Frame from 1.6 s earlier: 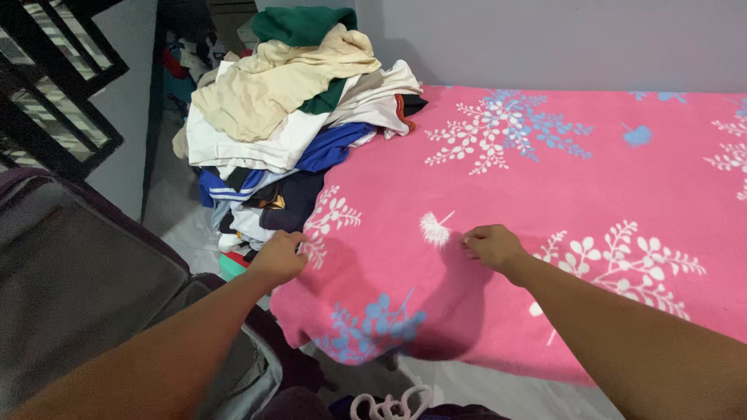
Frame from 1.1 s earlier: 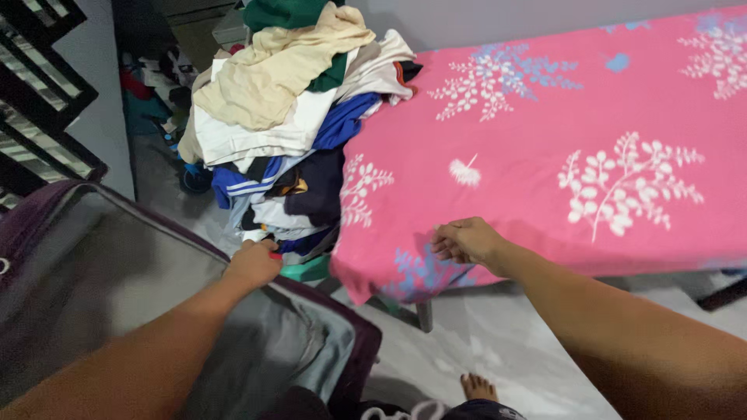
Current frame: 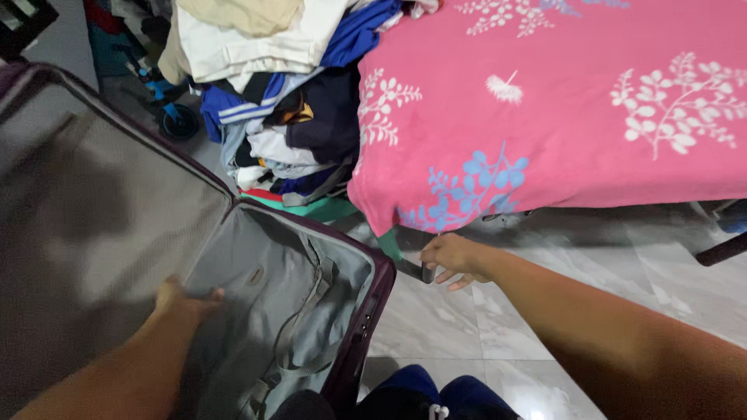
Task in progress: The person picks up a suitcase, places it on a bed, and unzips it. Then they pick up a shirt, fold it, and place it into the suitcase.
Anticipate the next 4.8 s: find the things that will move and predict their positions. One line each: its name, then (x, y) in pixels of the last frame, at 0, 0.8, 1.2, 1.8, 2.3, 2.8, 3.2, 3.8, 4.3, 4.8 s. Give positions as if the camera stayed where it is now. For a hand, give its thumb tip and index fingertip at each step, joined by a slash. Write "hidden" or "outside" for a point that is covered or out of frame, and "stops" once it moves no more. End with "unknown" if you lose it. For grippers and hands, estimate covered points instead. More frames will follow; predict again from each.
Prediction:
purple suitcase with gray lining: (198, 286) (191, 284) (197, 278) (210, 280) (195, 332) outside outside outside outside outside
left hand: (172, 275)/(193, 285) (138, 289)/(153, 292) (129, 288)/(144, 290) (86, 260)/(94, 260) outside outside (590, 333)/(542, 283) unknown
right hand: (418, 258)/(423, 260) (383, 283)/(380, 289) (385, 281)/(387, 300) (448, 324)/(442, 333) (487, 386)/(473, 386) outside outside outside outside outside

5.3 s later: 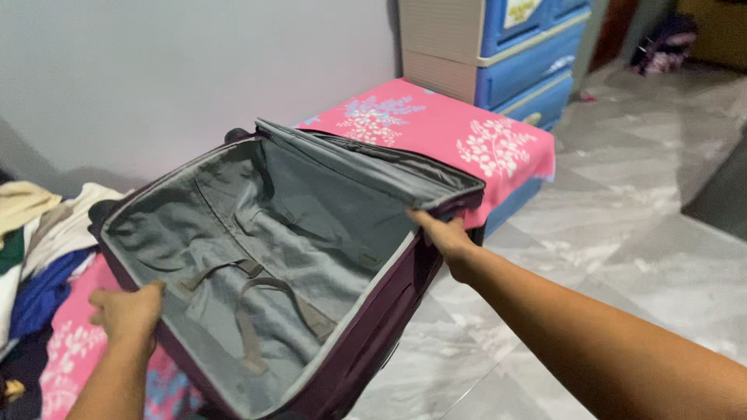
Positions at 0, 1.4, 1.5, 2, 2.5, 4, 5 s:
purple suitcase with gray lining: (286, 268) (344, 199) (360, 177) (424, 89) (445, 63) (446, 67) (388, 89)
left hand: (160, 285)/(97, 299) (197, 231)/(193, 223) (215, 197)/(217, 193) (330, 107)/(324, 105) (354, 80)/(349, 79) (375, 74)/(383, 84) (309, 191)/(316, 200)
right hand: (409, 214)/(433, 224) (488, 91)/(477, 89) (498, 51)/(499, 55) outside outside (526, 34)/(518, 44) (476, 149)/(474, 153)

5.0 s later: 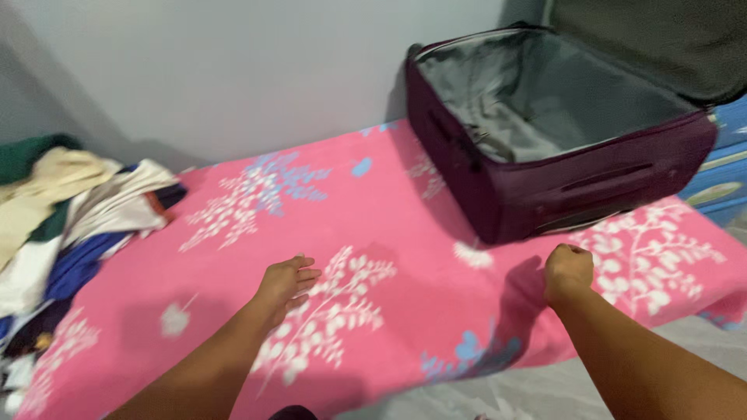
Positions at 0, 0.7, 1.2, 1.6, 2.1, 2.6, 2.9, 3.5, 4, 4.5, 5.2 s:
left hand: (300, 257)/(313, 263) (201, 312)/(219, 308) (212, 291)/(227, 289) (202, 290)/(216, 288) (155, 276)/(172, 275) (136, 253)/(150, 253) (147, 229)/(154, 230) (171, 238)/(181, 238) (172, 240)/(182, 239) (127, 240)/(135, 244) (56, 234)/(36, 210)
right hand: (563, 249)/(559, 252) (408, 261)/(401, 255) (376, 239)/(371, 240) (361, 249)/(359, 252) (293, 244)/(295, 245) (257, 236)/(257, 233) (268, 226)/(274, 228) (291, 222)/(295, 222) (285, 233)/(291, 232) (219, 249)/(227, 251) (176, 261)/(181, 259)

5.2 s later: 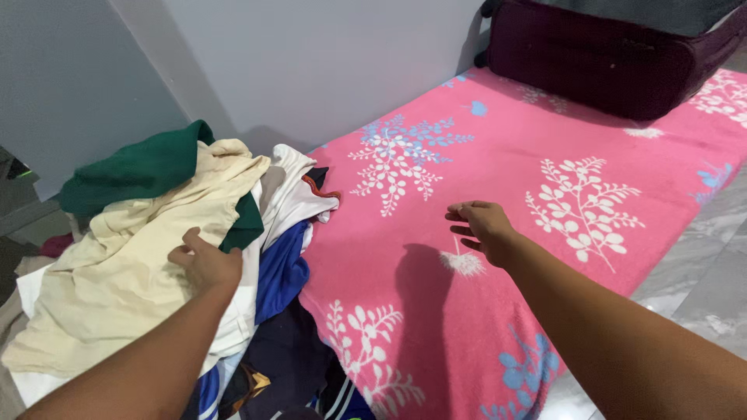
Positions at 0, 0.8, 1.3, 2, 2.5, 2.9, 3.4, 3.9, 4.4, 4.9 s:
cream shirt: (134, 262) (175, 262) (279, 252) (434, 279) (431, 282) (499, 200) (458, 234) (472, 207) (489, 196) (460, 202)
left hand: (235, 254)/(196, 234) (260, 193)/(253, 190) (343, 259)/(343, 256) (355, 292)/(359, 281) (389, 269)/(384, 272) (436, 265)/(440, 255) (350, 264)/(337, 263) (368, 258)/(365, 259) (449, 221)/(449, 226) (368, 218)/(380, 216)
right hand: (461, 207)/(450, 210) (392, 221)/(385, 227) (349, 225)/(346, 226) (544, 223)/(536, 231) (499, 298)/(515, 306) (596, 111)/(641, 76) (495, 280)/(495, 267) (502, 205)/(499, 216) (458, 200)/(443, 206) (484, 162)/(472, 177)

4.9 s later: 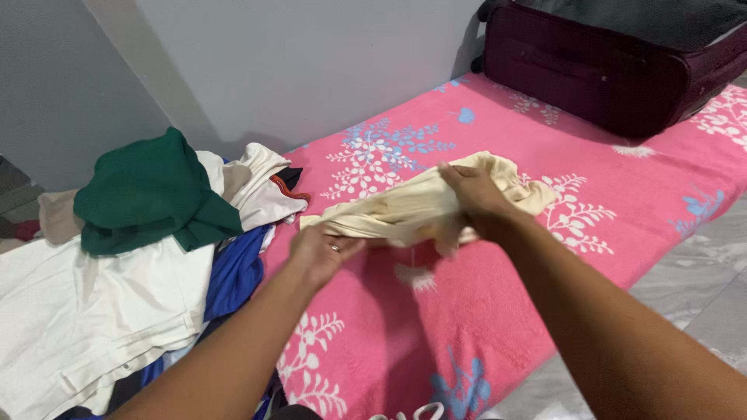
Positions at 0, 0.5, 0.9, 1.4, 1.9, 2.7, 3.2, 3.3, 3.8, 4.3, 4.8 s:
cream shirt: (420, 208) (419, 226) (400, 230) (397, 231) (401, 242) (415, 251) (407, 253) (394, 253) (371, 257) (364, 261) (361, 263)
left hand: (331, 219)/(344, 218) (353, 248)/(355, 241) (298, 207)/(316, 205) (316, 213)/(329, 207) (351, 251)/(360, 248) (390, 269)/(378, 252) (320, 230)/(337, 233) (290, 223)/(306, 227) (248, 249)/(237, 247) (327, 205)/(344, 207) (348, 230)/(365, 228)
right hand: (442, 169)/(434, 183) (460, 167)/(448, 169) (421, 223)/(423, 204) (414, 194)/(411, 181) (427, 188)/(410, 182) (394, 232)/(393, 223) (397, 282)/(386, 237) (414, 267)/(406, 242) (440, 194)/(437, 181) (383, 226)/(381, 207) (394, 239)/(402, 212)

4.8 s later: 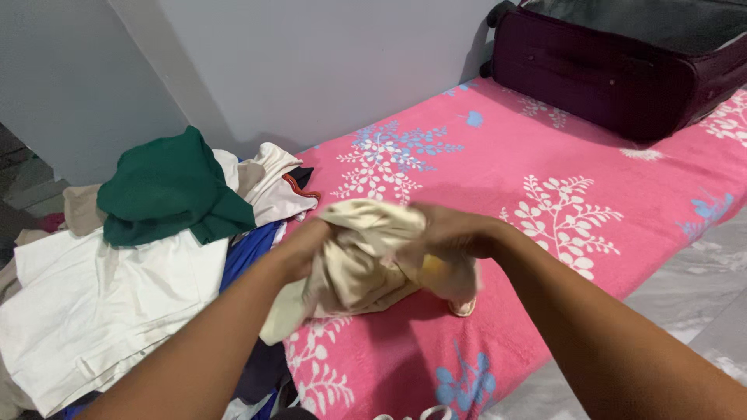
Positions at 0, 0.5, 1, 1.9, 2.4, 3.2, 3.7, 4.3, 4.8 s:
cream shirt: (368, 257) (381, 257) (368, 261) (384, 222) (409, 250) (430, 216) (430, 248) (417, 227) (395, 250)
left hand: (357, 224)/(373, 223) (373, 264)/(372, 241) (339, 241)/(343, 231) (302, 171)/(301, 165) (334, 305)/(310, 275) (265, 179)/(270, 186) (390, 303)/(385, 282) (295, 202)/(279, 186) (239, 237)/(242, 236)
right hand: (401, 234)/(410, 208) (396, 205)/(380, 209) (411, 224)/(399, 247) (528, 166)/(511, 170) (481, 262)/(486, 244) (609, 146)/(596, 142) (554, 266)/(565, 251) (560, 198)/(559, 202) (580, 224)/(581, 231)

